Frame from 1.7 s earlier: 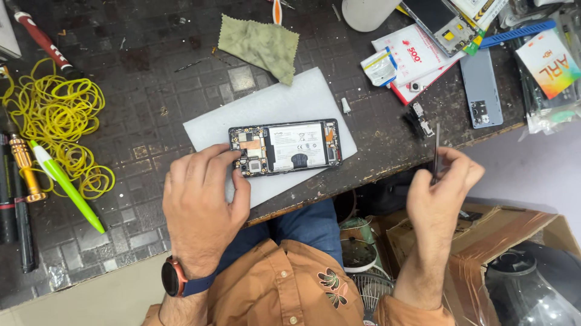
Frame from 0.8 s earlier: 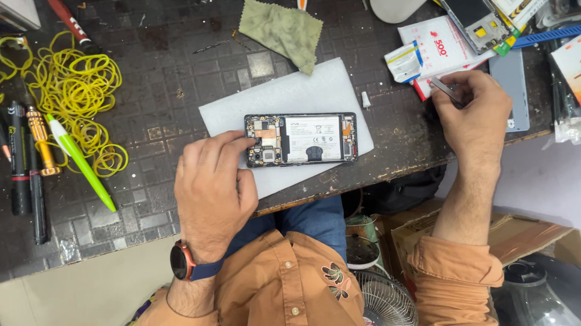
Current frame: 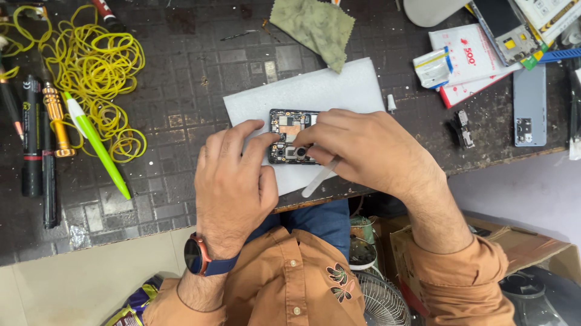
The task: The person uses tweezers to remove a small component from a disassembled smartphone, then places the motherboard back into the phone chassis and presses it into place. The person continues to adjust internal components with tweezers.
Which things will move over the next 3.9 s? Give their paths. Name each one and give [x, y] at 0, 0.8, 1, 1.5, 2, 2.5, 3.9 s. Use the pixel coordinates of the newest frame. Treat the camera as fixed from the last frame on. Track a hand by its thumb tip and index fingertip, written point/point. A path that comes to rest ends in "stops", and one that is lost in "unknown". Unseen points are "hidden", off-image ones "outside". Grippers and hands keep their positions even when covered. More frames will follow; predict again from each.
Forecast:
metal tweezers: [322, 177] [299, 156] [299, 155] [296, 157] [309, 165] [295, 187] [317, 179]
small camera module: [301, 152] [289, 152] [290, 149] [290, 151] stops
right hand: [311, 157]/[304, 140] [288, 166]/[290, 133] [293, 163]/[290, 135] [289, 164]/[289, 137] [289, 164]/[294, 139] [294, 169]/[292, 144] [303, 176]/[311, 146]

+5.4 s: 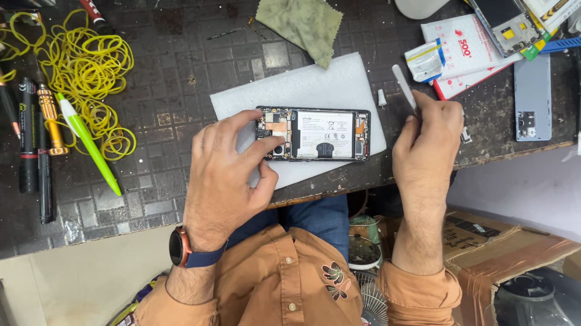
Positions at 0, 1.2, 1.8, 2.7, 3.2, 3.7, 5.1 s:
metal tweezers: [408, 93] [399, 106] stops
left hand: [263, 166]/[276, 139] [272, 168]/[275, 142] [277, 169]/[273, 130] [278, 169]/[265, 123] [278, 170]/[284, 146] [277, 170]/[280, 140] [278, 172]/[287, 147]
right hand: [413, 119]/[415, 95] [320, 172]/[307, 155] [313, 172]/[322, 121] [314, 164]/[317, 108] [312, 164]/[317, 108] [313, 156]/[316, 109] [313, 155]/[319, 104]

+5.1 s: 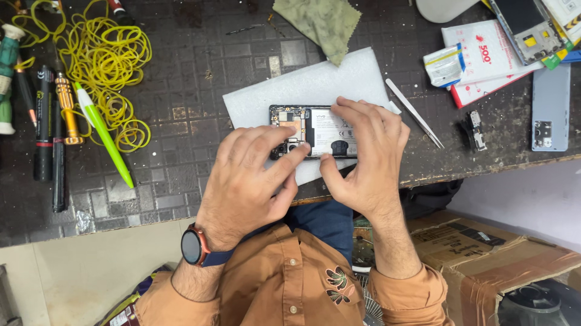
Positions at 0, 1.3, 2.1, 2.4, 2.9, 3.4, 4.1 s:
opened smartphone: [324, 132] [326, 134] [317, 140] [320, 143] [319, 143] [317, 139] [315, 145]
left hand: [291, 175]/[302, 150] [292, 168]/[278, 108] [251, 154]/[250, 108] [290, 169]/[272, 106] [294, 171]/[279, 107] [278, 173]/[254, 91] [285, 171]/[283, 115]
right hand: [326, 159]/[336, 109] [321, 163]/[333, 111] [321, 177]/[330, 111] [325, 178]/[330, 113] [327, 178]/[331, 114] [326, 171]/[343, 111] [325, 173]/[337, 123]

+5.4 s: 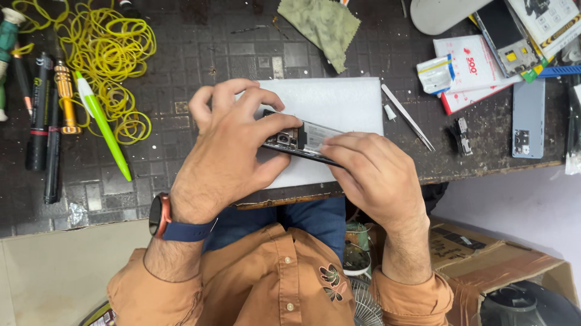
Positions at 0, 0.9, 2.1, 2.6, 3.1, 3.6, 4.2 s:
opened smartphone: [313, 140] [319, 117] [319, 140] [319, 140] [319, 126] stops
left hand: [282, 160]/[294, 129] [304, 127]/[311, 88] [292, 155]/[299, 119] [290, 137]/[295, 121] [299, 133]/[294, 118] [302, 133]/[295, 118] [296, 135]/[293, 120]
right hand: [329, 164]/[327, 147] [347, 125]/[344, 112] [333, 158]/[324, 154] [336, 155]/[326, 153] [343, 132]/[336, 128] [340, 130]/[336, 128] [342, 135]/[335, 131]

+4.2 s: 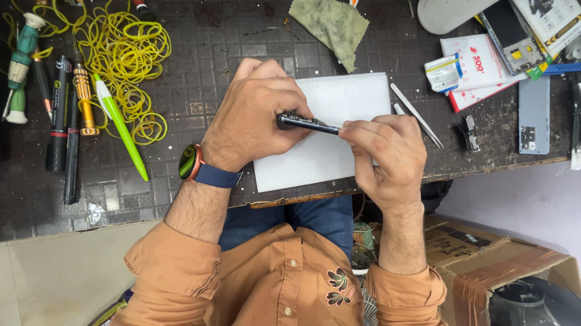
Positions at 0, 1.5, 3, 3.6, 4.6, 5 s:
opened smartphone: [325, 129] [330, 132] [328, 133] [330, 136] [348, 119] [363, 114]
small camera module: hidden [302, 127] [302, 128] [299, 134] [313, 123] hidden
left hand: [306, 135]/[304, 120] [302, 133]/[306, 120] [300, 136]/[305, 122] [299, 135]/[307, 118] [307, 179]/[294, 61] [301, 177]/[292, 63]
right hand: [352, 135]/[346, 131] [356, 144]/[341, 140] [355, 145]/[341, 141] [346, 150]/[345, 147] [359, 135]/[366, 147] [381, 136]/[389, 146]

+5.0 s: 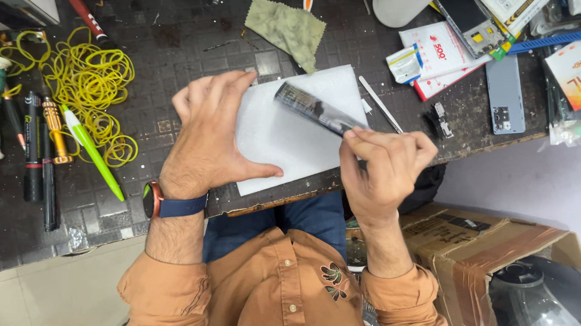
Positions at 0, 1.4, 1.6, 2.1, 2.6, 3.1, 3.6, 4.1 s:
opened smartphone: [327, 114] [305, 124] [305, 124] [288, 136] [286, 145] [287, 162] [288, 161] [288, 154]
white foam sheet: [300, 136] [300, 136] [300, 136] [300, 136] [272, 186] [268, 198] [272, 128] [283, 115]
left hand: [278, 182]/[251, 76] [226, 116]/[247, 96] [222, 116]/[244, 96] [218, 116]/[241, 99] [224, 114]/[239, 102] [261, 126]/[245, 110] [254, 116]/[241, 113] [246, 103]/[236, 106]
right hand: [346, 133]/[351, 142] [240, 136]/[246, 115] [237, 146]/[235, 113] [305, 164]/[276, 109] [290, 175]/[287, 117] [288, 191]/[287, 134] [292, 189]/[282, 134] [297, 177]/[292, 124]

